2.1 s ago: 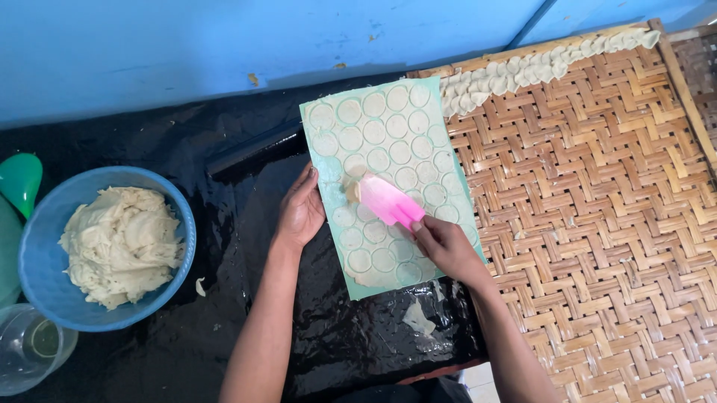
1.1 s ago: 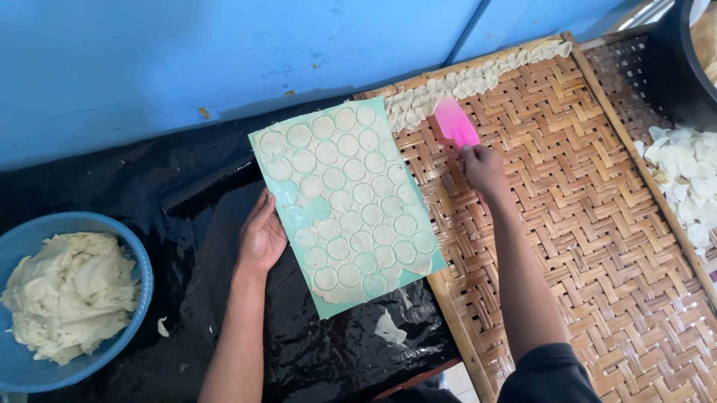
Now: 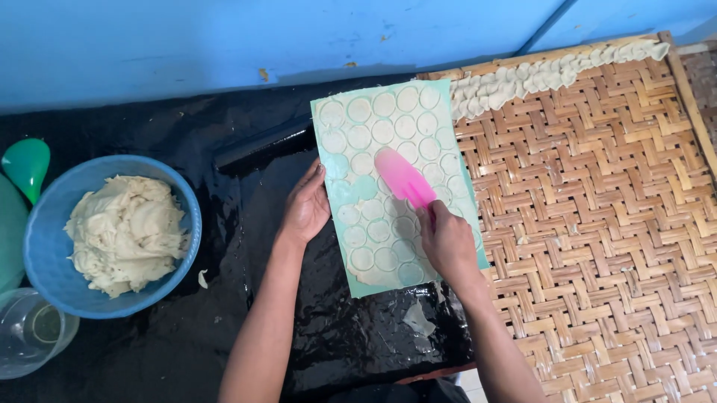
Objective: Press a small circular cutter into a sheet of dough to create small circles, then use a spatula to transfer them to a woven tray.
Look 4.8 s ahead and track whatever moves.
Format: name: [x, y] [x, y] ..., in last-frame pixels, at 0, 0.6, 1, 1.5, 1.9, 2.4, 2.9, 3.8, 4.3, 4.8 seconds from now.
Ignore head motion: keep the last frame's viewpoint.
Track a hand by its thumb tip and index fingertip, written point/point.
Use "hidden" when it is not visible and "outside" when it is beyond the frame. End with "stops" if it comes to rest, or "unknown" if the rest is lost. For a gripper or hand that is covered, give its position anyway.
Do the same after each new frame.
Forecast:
pink spatula: [406, 180] [411, 185] [404, 180] [405, 175] [405, 183] [398, 182] [421, 174] [547, 120] [534, 130] [380, 164]
dough circle: [362, 163] [362, 163] [362, 163] [362, 163] [362, 163] [368, 164] [397, 152] [536, 92] hidden hidden
right hand: [420, 210]/[429, 217] [427, 216]/[437, 224] [420, 208]/[430, 214] [422, 204]/[433, 211] [421, 210]/[430, 219] [416, 211]/[421, 218] [438, 206]/[435, 224] [550, 144]/[537, 161] [536, 162]/[543, 168] [399, 198]/[402, 206]

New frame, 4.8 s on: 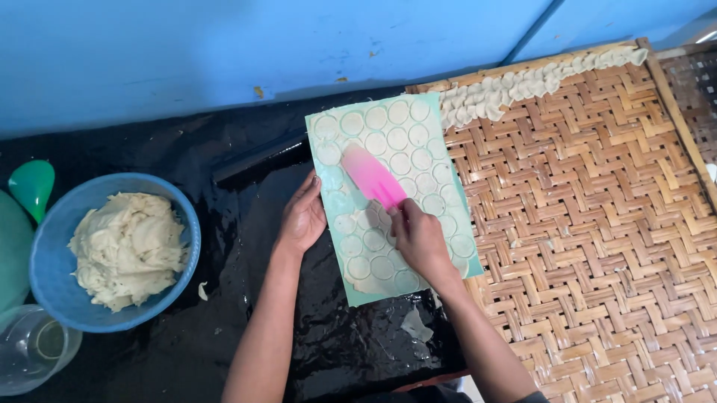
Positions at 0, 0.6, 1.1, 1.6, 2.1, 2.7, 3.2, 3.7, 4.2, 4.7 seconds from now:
pink spatula: [373, 178] [370, 173] [364, 171] [362, 170] [413, 170] [538, 128] [535, 130] [545, 125] [459, 144] [393, 162]
dough circle: [328, 153] [328, 153] [331, 154] [332, 153] [390, 148] [528, 103] [523, 107] [512, 105] hidden hidden
right hand: [392, 210]/[396, 217] [386, 202]/[391, 211] [379, 201]/[382, 207] [379, 198]/[380, 206] [428, 204]/[425, 217] [543, 154]/[531, 168] [540, 150]/[528, 166] [547, 149]/[554, 162] [470, 177]/[468, 178] [410, 192]/[417, 199]

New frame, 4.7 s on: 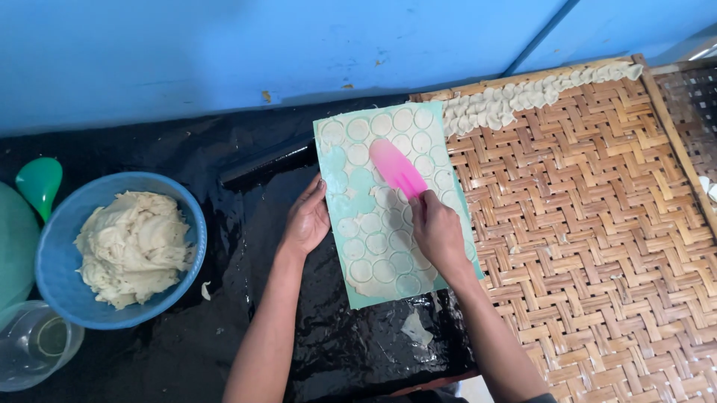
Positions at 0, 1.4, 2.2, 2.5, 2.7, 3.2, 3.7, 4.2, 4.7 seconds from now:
pink spatula: [398, 169] [388, 172] [421, 179] [390, 191] [398, 182] [384, 186] [399, 158] [372, 191] [395, 176]
dough circle: [357, 154] [354, 157] [391, 162] [358, 177] [370, 164] [351, 172] [352, 163] stops
right hand: [413, 199]/[420, 206] [408, 198]/[411, 205] [443, 205]/[432, 221] [411, 212]/[406, 229] [418, 207]/[411, 223] [407, 208]/[406, 227] [418, 183]/[430, 190] [394, 215]/[403, 220] [414, 201]/[420, 208]

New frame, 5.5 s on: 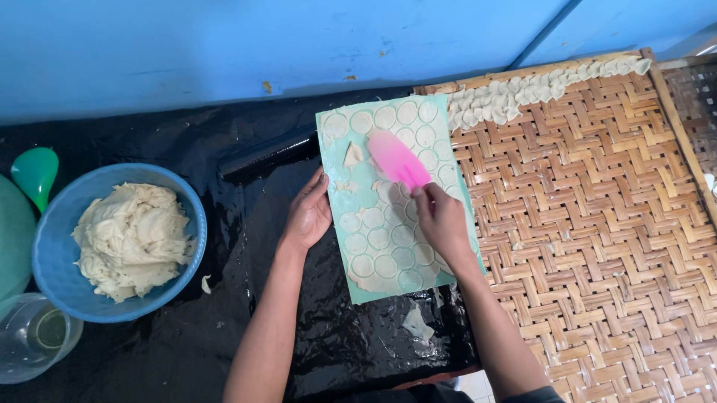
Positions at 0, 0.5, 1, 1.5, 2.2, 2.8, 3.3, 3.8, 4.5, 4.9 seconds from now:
pink spatula: [399, 160] [414, 163] [397, 144] [393, 141] [414, 145] [546, 123] [558, 124] [418, 144] [378, 133] [380, 140]
dough circle: [362, 122] [362, 122] [362, 122] [361, 123] [385, 123] [539, 99] [531, 103] hidden hidden hidden
right hand: [418, 190]/[418, 196] [429, 195]/[434, 197] [412, 179]/[417, 184] [407, 172]/[409, 179] [433, 176]/[428, 194] [551, 149]/[538, 156] [563, 146]/[567, 155] [437, 178]/[436, 183] [399, 166]/[402, 164] [404, 170]/[409, 170]

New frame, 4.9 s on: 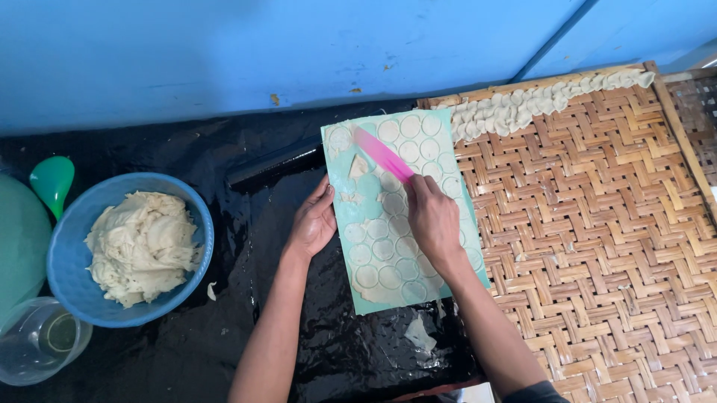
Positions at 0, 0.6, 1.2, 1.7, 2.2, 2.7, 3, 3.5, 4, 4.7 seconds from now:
pink spatula: [384, 156] [380, 153] [374, 155] [372, 155] [398, 159] [428, 170] [395, 173] [408, 139] [554, 130] [569, 131]
dough circle: [341, 139] [341, 139] [341, 141] [340, 142] [375, 140] [401, 148] [367, 154] [383, 116] [545, 105] [543, 114]
right hand: [408, 185]/[413, 185] [400, 183]/[406, 183] [396, 182]/[395, 187] [393, 181]/[393, 187] [419, 190]/[411, 203] [451, 202]/[439, 215] [419, 199]/[414, 213] [426, 170]/[413, 182] [555, 158]/[543, 163] [574, 154]/[579, 162]

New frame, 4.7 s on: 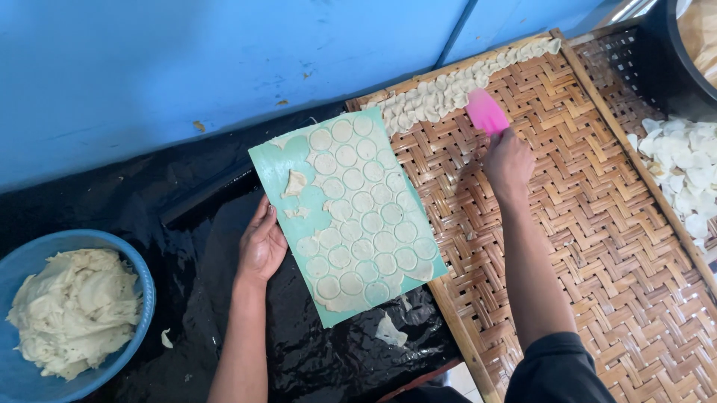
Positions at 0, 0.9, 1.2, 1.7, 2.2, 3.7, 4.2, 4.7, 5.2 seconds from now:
pink spatula: [487, 113] [359, 169] [360, 171] [361, 175] [355, 176] [435, 132] [486, 103] [494, 115] [420, 160]
green mat with dough sheet: [348, 215] [344, 215] [342, 215] [342, 216] [341, 217] [343, 212] [342, 211] [342, 211] [367, 209]
dough circle: [325, 163] [325, 163] [325, 163] [325, 163] [325, 163] [419, 108] [476, 80] [470, 96] [470, 96]
left hand: [273, 208]/[280, 185] [266, 209]/[273, 187] [265, 209]/[273, 187] [266, 209]/[273, 186] [264, 209]/[272, 187] [266, 203]/[272, 181] [268, 204]/[274, 181] [269, 203]/[274, 181] [296, 181]/[304, 163]
right hand: [495, 133]/[502, 141] [379, 195]/[384, 195] [381, 197]/[387, 196] [380, 198]/[386, 200] [376, 197]/[381, 200] [449, 162]/[441, 169] [494, 128]/[488, 137] [500, 136]/[507, 144] [439, 191]/[440, 191]

